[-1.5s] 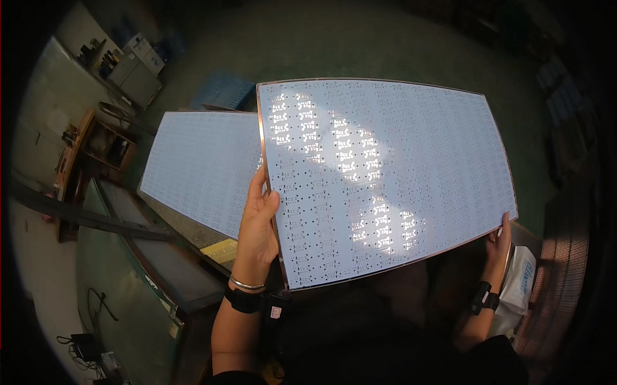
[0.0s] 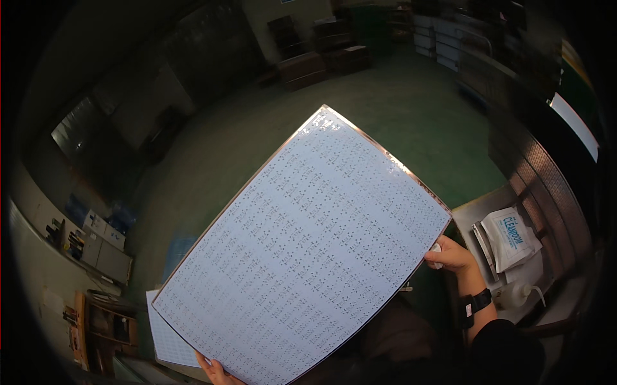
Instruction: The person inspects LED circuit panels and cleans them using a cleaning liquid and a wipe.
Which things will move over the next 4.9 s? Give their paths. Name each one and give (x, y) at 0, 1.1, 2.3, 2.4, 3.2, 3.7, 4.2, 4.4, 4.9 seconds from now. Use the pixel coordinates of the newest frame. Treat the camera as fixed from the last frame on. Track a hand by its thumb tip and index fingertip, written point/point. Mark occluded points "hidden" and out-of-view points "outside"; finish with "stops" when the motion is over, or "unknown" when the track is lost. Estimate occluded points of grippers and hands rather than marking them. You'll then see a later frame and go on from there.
white LED circuit panel: (304, 250) (335, 251) (385, 201) (384, 205) (378, 215) (380, 211) (382, 217) (353, 221) (394, 233)
small white cleaning wipe: (435, 256) (433, 254) (403, 239) (402, 240) (400, 226) (401, 224) (394, 224) (397, 230) (408, 249)
left hand: (212, 356)/(207, 339) (225, 358)/(214, 345) (287, 273)/(288, 266) (285, 272)/(286, 265) (275, 268)/(276, 261) unknown
right hand: (427, 253)/(418, 244) (421, 258)/(410, 237) (399, 233)/(402, 221) (398, 235)/(402, 223) (394, 225)/(398, 211) (396, 224)/(400, 210) (394, 222)/(398, 210) (375, 242)/(374, 239) (431, 272)/(422, 260)

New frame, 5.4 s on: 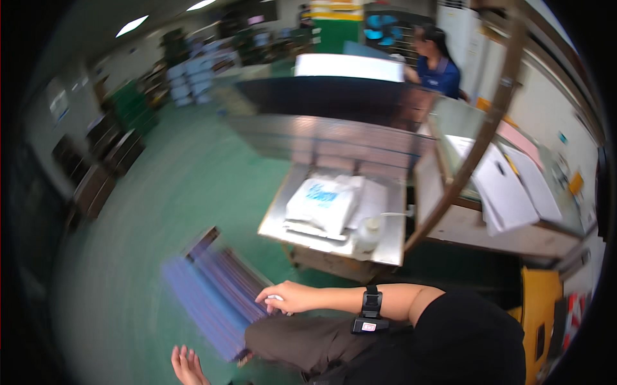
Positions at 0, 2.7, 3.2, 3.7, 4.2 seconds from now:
white LED circuit panel: hidden (154, 316) (166, 337) (160, 332) (155, 333)
small white cleaning wipe: (275, 299) (235, 243) (239, 247) (238, 257) (247, 271)
left hand: (181, 355)/(178, 347) outside outside outside outside
right hand: (269, 299)/(260, 298) (217, 226)/(210, 232) (217, 231)/(207, 235) (217, 239)/(206, 242) (221, 232)/(223, 244)

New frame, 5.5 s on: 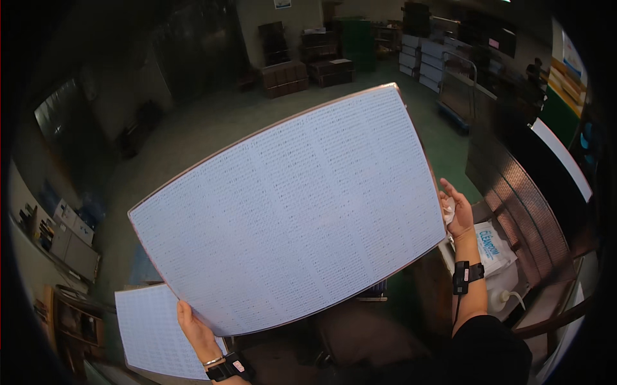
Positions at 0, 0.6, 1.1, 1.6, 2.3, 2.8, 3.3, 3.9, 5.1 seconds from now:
white LED circuit panel: (294, 217) (312, 230) (312, 238) (257, 219) (282, 257) (268, 277) (270, 320) (261, 329) (269, 327)
small white cleaning wipe: (448, 210) hidden hidden (355, 315) (403, 261) (349, 334) (319, 343) (253, 381) outside
left hand: (181, 301)/(188, 292) (189, 314)/(191, 305) (170, 301)/(169, 291) (270, 311)/(257, 290) (210, 338)/(226, 316) (288, 343)/(275, 324) (256, 383)/(249, 369) (256, 382)/(227, 371) (248, 381)/(244, 373)
right hand: (452, 191)/(440, 182) (440, 227)/(431, 222) (429, 224)/(414, 228) (350, 273)/(341, 286) (379, 234)/(360, 232) (340, 296)/(333, 296) (304, 330)/(288, 325) (259, 381)/(236, 367) outside

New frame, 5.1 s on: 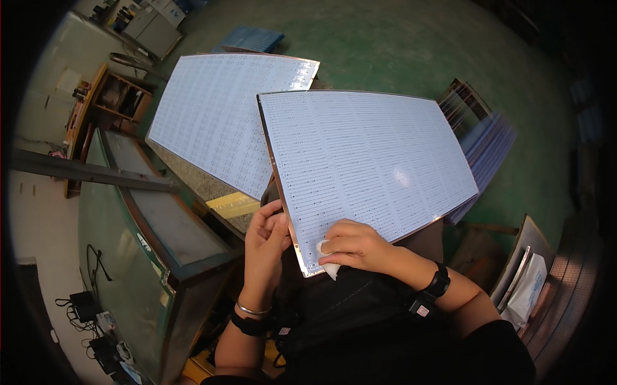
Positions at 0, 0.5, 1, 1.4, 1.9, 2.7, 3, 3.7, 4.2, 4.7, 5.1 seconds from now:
white LED circuit panel: (371, 168) (365, 146) (365, 145) (366, 144) (368, 143) (370, 148) (371, 150) (373, 152) (374, 153) (375, 146) (372, 145)
small white cleaning wipe: (328, 258) (313, 236) (309, 239) (312, 244) (315, 241) (313, 242) (315, 247) (315, 240) (317, 254) (317, 242) (312, 236)
left hand: (285, 217)/(284, 203) (301, 185)/(303, 165) unknown
right hand: (323, 264)/(324, 252) (310, 255)/(314, 239) (324, 251)/(313, 239) (330, 251)/(325, 244) (335, 249)/(329, 243) (330, 256)/(330, 254) (326, 258)/(322, 250) (325, 257)/(323, 249) (325, 264)/(327, 256) (328, 252)/(322, 242) (326, 246)/(316, 237)

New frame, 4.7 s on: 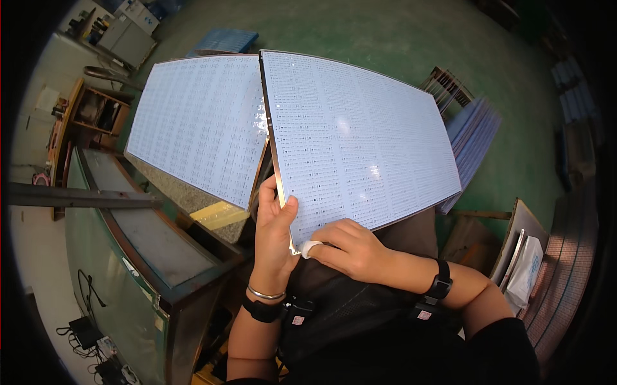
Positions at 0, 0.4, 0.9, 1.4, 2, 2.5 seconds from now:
small white cleaning wipe: (309, 248) (303, 243) (311, 243) (302, 244) (297, 245) (383, 215)
right hand: (322, 258)/(314, 249) (319, 252)/(308, 244) (325, 250)/(312, 243) (318, 251)/(306, 243) (312, 253)/(301, 246) (385, 225)/(386, 219)

